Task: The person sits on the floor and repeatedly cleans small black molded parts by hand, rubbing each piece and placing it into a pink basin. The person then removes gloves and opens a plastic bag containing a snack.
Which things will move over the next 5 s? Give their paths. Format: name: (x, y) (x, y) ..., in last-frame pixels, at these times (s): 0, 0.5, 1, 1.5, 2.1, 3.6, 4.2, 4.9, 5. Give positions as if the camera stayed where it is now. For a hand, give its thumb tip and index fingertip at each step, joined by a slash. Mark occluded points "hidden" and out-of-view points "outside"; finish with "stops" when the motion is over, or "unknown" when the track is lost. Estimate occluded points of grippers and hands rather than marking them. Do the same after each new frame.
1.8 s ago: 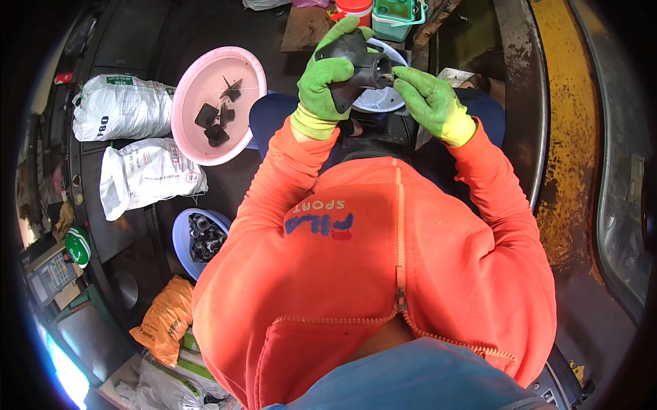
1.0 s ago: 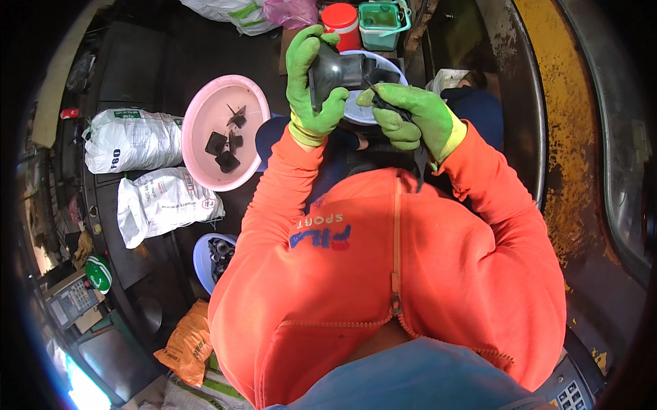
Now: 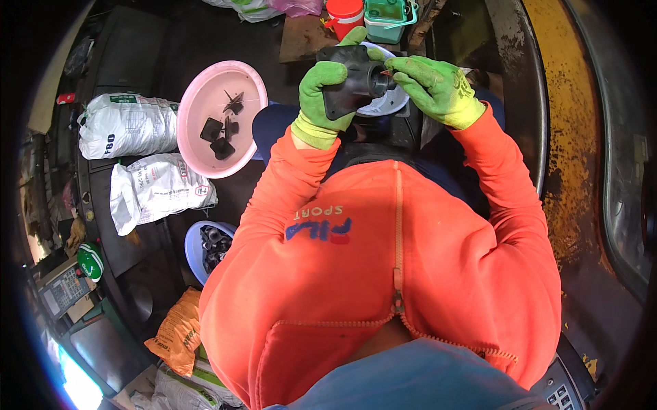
black molded flanged part: (351, 80) (342, 74) (333, 69) (344, 71) (334, 61) hidden hidden hidden hidden
black molded flanged part: (387, 73) (387, 73) (387, 73) (387, 73) (387, 73) (387, 73) (389, 77) (395, 60) (385, 55)
small trimming knife: (391, 74) (384, 80) (382, 90) (390, 115) (436, 114) (417, 54) (423, 67) (441, 49) (427, 69)
left hand: (331, 68)/(364, 36) (327, 85)/(347, 20) (319, 92)/(327, 13) (354, 103)/(333, 21) (347, 86)/(319, 18) (211, 163)/(208, 153) (386, 75)/(380, 65) (408, 73)/(388, 32) (400, 67)/(379, 31)
right hand: (399, 79)/(390, 65) (388, 91)/(382, 81) (381, 99)/(371, 87) (382, 103)/(369, 98) (429, 60)/(410, 73) (415, 62)/(409, 47) (416, 75)/(419, 62) (423, 52)/(410, 41) (426, 52)/(407, 51)

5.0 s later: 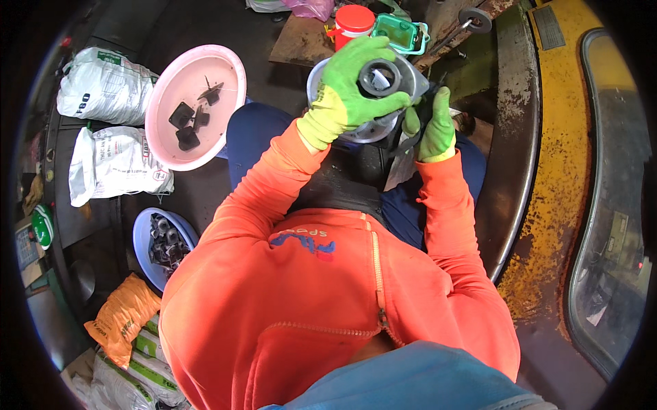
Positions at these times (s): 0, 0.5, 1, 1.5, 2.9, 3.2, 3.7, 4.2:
black molded flanged part: (388, 84) (401, 105) (404, 112) (383, 147) (401, 110) (407, 113) (392, 147) (410, 109)
left hand: (399, 101)/(389, 56) (413, 119)/(396, 79) (412, 126)/(407, 87) (376, 163)/(410, 133) (410, 131)/(414, 93) (423, 132)/(415, 91) (394, 171)/(412, 142) (401, 140)/(420, 86)
right hand: (430, 91)/(410, 84) (420, 110)/(400, 80) (402, 118)/(391, 83) (373, 144)/(363, 111) (391, 109)/(391, 87) (387, 108)/(394, 80) (372, 162)/(369, 125) (382, 115)/(386, 85)

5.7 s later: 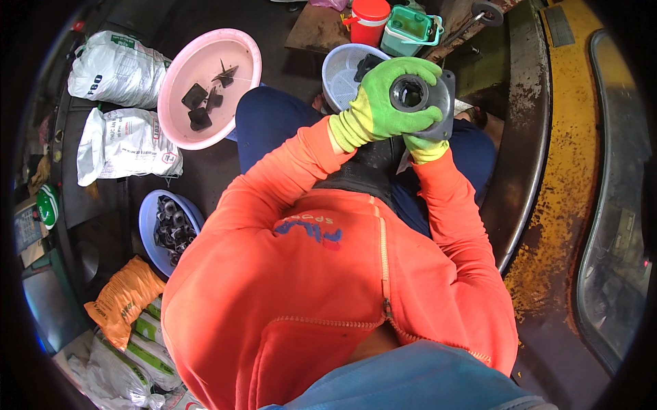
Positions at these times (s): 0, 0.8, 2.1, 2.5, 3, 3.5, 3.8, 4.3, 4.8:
black molded flanged part: (421, 101) (400, 141) (376, 79) (361, 83) (363, 81) (366, 67) (369, 69) (362, 72) (365, 112)
small trimming knife: hidden hidden (427, 82) (399, 86) (394, 92) (387, 94) (391, 116) (412, 103) (385, 112)
left hand: (429, 117)/(430, 83) (393, 160)/(423, 141) (335, 52)/(383, 49) (343, 53)/(377, 60) (348, 67)/(375, 53) (362, 73)/(368, 30) (374, 85)/(366, 28) (380, 108)/(351, 25) (352, 80)/(386, 85)
right hand: (395, 95)/(400, 70) (378, 141)/(374, 118) (410, 77)/(413, 65) (404, 95)/(399, 80) (396, 100)/(392, 85) (388, 100)/(378, 95) (393, 101)/(373, 107) (415, 78)/(394, 78) (394, 108)/(390, 92)

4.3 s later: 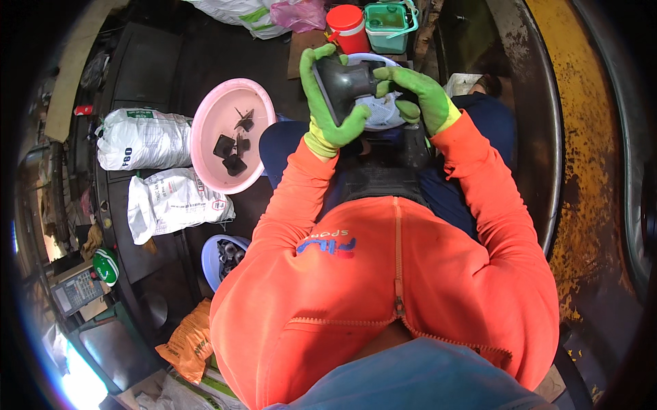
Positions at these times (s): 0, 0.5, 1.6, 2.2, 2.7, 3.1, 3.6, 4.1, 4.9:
black molded flanged part: (343, 84) (366, 119) (339, 84) (347, 78) (262, 99) hidden hidden hidden hidden
black molded flanged part: (376, 69) (376, 69) (376, 69) (376, 69) (376, 69) (376, 69) (376, 69) (376, 73) (378, 88)
small trimming knife: (402, 94) (380, 112) (375, 101) (425, 131) (412, 87) (415, 107) (416, 87) (443, 81) (415, 91)
left hand: (370, 111)/(311, 49) (342, 94)/(377, 86) (343, 103)/(329, 39) (357, 93)/(321, 38) (222, 108)/(244, 64) (239, 237)/(251, 228) (215, 178)/(217, 168) (374, 82)/(368, 81) (391, 90)/(376, 60)
right hand: (394, 70)/(378, 77) (388, 106)/(378, 92) (376, 109)/(366, 105) (415, 72)/(390, 82) (407, 69)/(396, 65) (414, 76)/(403, 75) (417, 73)/(402, 71) (449, 71)/(436, 68) (414, 67)/(394, 70)

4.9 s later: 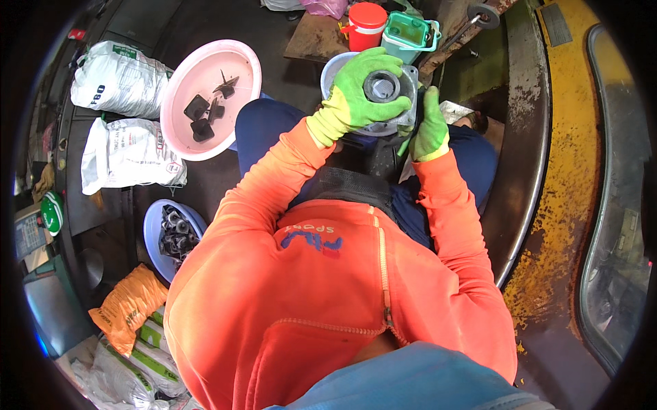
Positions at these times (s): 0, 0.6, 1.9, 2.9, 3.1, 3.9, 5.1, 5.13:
black molded flanged part: (386, 96) (409, 113) (409, 134) (377, 111) (361, 106) (364, 88) (355, 109) (356, 105)
small trimming knife: (419, 111) hidden hidden (431, 96) (405, 104) (388, 111) (385, 107) (386, 103)
left hand: (401, 104)/(397, 70) (426, 132)/(416, 95) (409, 159)/(424, 127) (353, 75)/(392, 74) (350, 73)/(377, 76) (363, 97)/(374, 57) (349, 91)/(375, 74) (349, 88)/(375, 71)
right hand: (427, 88)/(406, 84) (389, 113)/(390, 88) (383, 153)/(384, 108) (414, 92)/(416, 76) (409, 112)/(403, 97) (391, 116)/(379, 112) (398, 113)/(394, 98) (396, 114)/(392, 99)

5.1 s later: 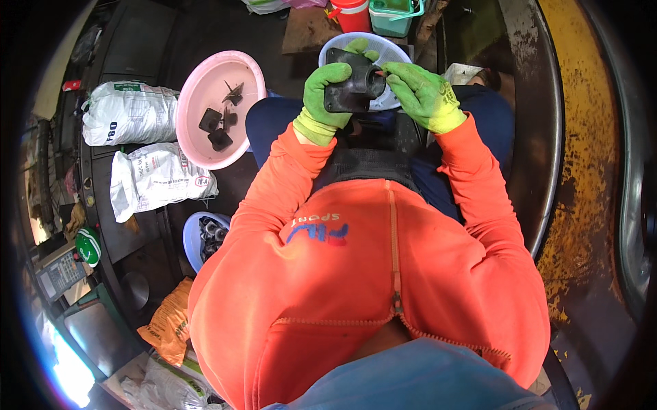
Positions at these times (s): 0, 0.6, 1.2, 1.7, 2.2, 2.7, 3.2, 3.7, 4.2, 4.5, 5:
black molded flanged part: (352, 82) (345, 68) (291, 72) (249, 200) hidden hidden hidden hidden hidden hidden hidden
small trimming knife: (384, 74) (381, 81) (454, 39) (458, 10) (456, 4) stops
pale lavender plastic colander: (368, 71) (368, 71) (368, 71) (368, 71) (368, 71) (367, 72) (372, 73) (385, 67) (358, 66) (355, 74) (356, 75)
left hand: (337, 67)/(362, 45) (339, 79)/(351, 24) (298, 79)/(280, 47) (236, 199)/(240, 190) (205, 226)/(207, 220) (365, 65)/(361, 84) (325, 70)/(304, 69) (341, 91)/(355, 63) (324, 80)/(317, 60) (330, 88)/(330, 83) (340, 49)/(334, 44)
right hand: (393, 82)/(385, 67) (383, 89)/(372, 80) (462, 27)/(442, 20) outside (505, 38)/(508, 10) unknown

